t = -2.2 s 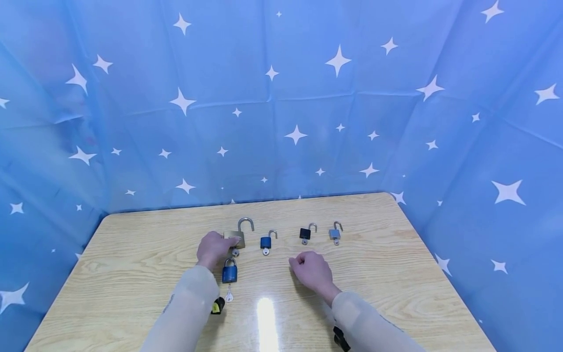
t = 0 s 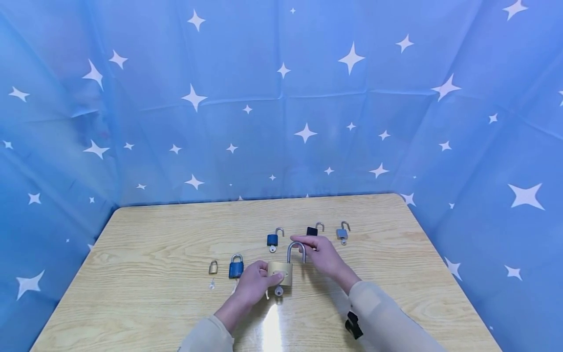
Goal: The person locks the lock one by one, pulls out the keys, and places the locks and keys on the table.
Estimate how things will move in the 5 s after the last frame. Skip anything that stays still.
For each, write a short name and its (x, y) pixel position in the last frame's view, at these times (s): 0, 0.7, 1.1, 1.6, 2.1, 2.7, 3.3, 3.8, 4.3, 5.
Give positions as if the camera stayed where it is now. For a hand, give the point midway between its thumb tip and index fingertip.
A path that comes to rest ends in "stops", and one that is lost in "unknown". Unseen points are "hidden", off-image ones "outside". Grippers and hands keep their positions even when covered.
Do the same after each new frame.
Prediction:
right hand: (302, 243) (293, 241) (290, 238) (289, 246) (290, 246) (291, 249) (290, 251) (291, 253) (289, 249) (300, 250)

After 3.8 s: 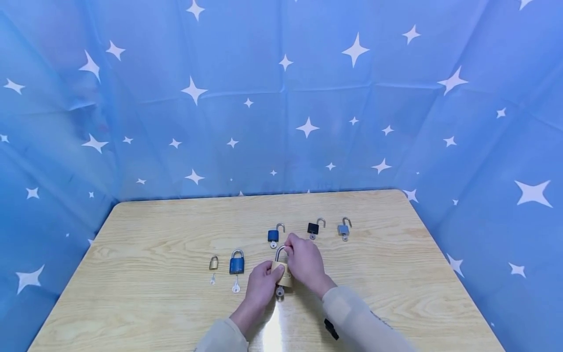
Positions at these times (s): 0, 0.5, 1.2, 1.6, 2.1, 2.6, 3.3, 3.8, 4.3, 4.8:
large brass padlock: (282, 272) (281, 268) (282, 267) (281, 262) (279, 253) stops
silver key of the brass padlock: (280, 291) (281, 288) (280, 288) (280, 282) (279, 273) stops
left hand: (291, 266) (287, 268) (290, 266) (287, 260) (286, 253) (287, 251) (287, 252) (287, 253) stops
right hand: (292, 249) (290, 246) (301, 247) (301, 275) (287, 281) (288, 272) (288, 271) (288, 271) (288, 273) (286, 277)

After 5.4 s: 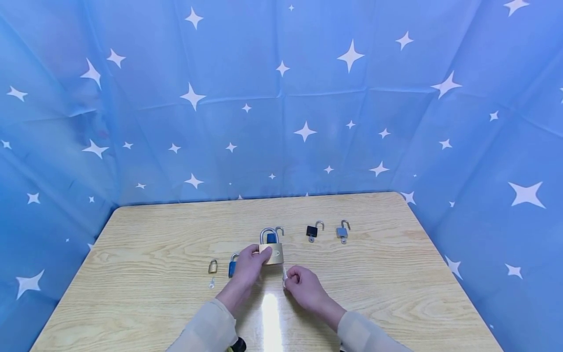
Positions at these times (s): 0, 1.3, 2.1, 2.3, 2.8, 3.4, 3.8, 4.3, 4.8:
large brass padlock: (271, 251) (267, 271) stops
silver key of the brass padlock: (285, 278) (292, 270) (289, 275) (288, 276) (284, 284) (267, 298) stops
left hand: (277, 251) (270, 273) (269, 272) (268, 273) (267, 268) (262, 256) stops
right hand: (292, 283) (299, 276) (297, 279) (296, 280) (290, 287) (275, 302) (274, 304) (273, 304) (281, 299)

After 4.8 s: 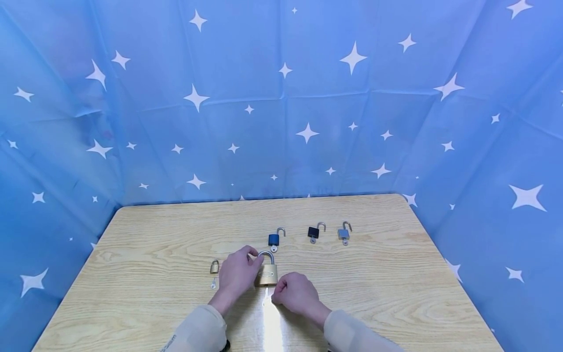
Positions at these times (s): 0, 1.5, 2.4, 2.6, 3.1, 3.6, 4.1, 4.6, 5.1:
small blue padlock: (274, 239) (274, 238) (274, 238) (274, 238) (274, 237) (278, 230) (288, 246) (294, 254) (297, 257)
silver key of the small blue padlock: (274, 249) hidden hidden hidden (275, 249) (279, 242) (289, 260) (294, 268) (297, 271)
left hand: (267, 256) (278, 243) (279, 244) (279, 244) (278, 243) (283, 234) (293, 249) (299, 257) (302, 260)
right hand: (282, 300) (311, 269) (311, 270) (311, 271) (312, 271) (312, 269) (311, 250) (310, 239) (307, 241)

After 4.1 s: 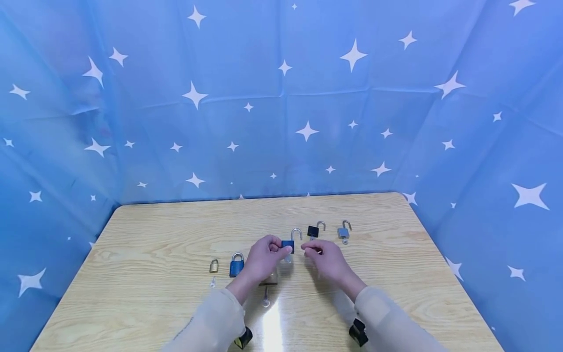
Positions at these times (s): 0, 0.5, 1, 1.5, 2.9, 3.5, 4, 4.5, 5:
small blue padlock: (288, 245) (294, 253) (296, 257) (298, 259) (297, 261) (295, 261) stops
silver key of the small blue padlock: (289, 259) (294, 267) (296, 270) (299, 273) (296, 276) (295, 275) stops
left hand: (293, 248) (299, 256) (301, 259) (307, 263) (306, 262) (304, 262) (302, 259) stops
right hand: (311, 249) (310, 238) (307, 240) (302, 243) (303, 250) (308, 247) (305, 275) (300, 273) (300, 271)

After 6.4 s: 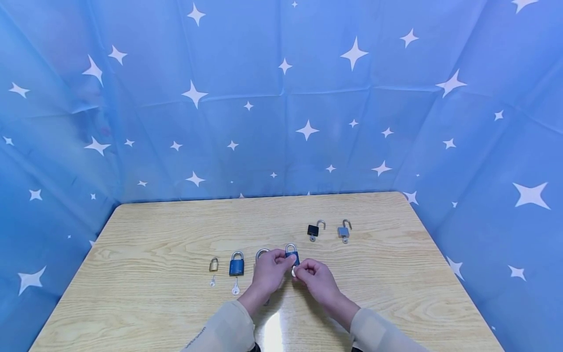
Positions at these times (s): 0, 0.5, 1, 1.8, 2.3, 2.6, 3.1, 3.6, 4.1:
silver key of the small blue padlock: (294, 272) (294, 274) (301, 276) (308, 271) (306, 271) (305, 271) (302, 279) (293, 288) (292, 290)
left hand: (300, 258) (299, 259) (298, 255) (299, 270) (299, 268) (298, 268) (295, 259) (281, 256) (278, 259)
right hand: (301, 273) (303, 279) (309, 279) (314, 274) (314, 274) (313, 275) (309, 280) (301, 291) (302, 294)

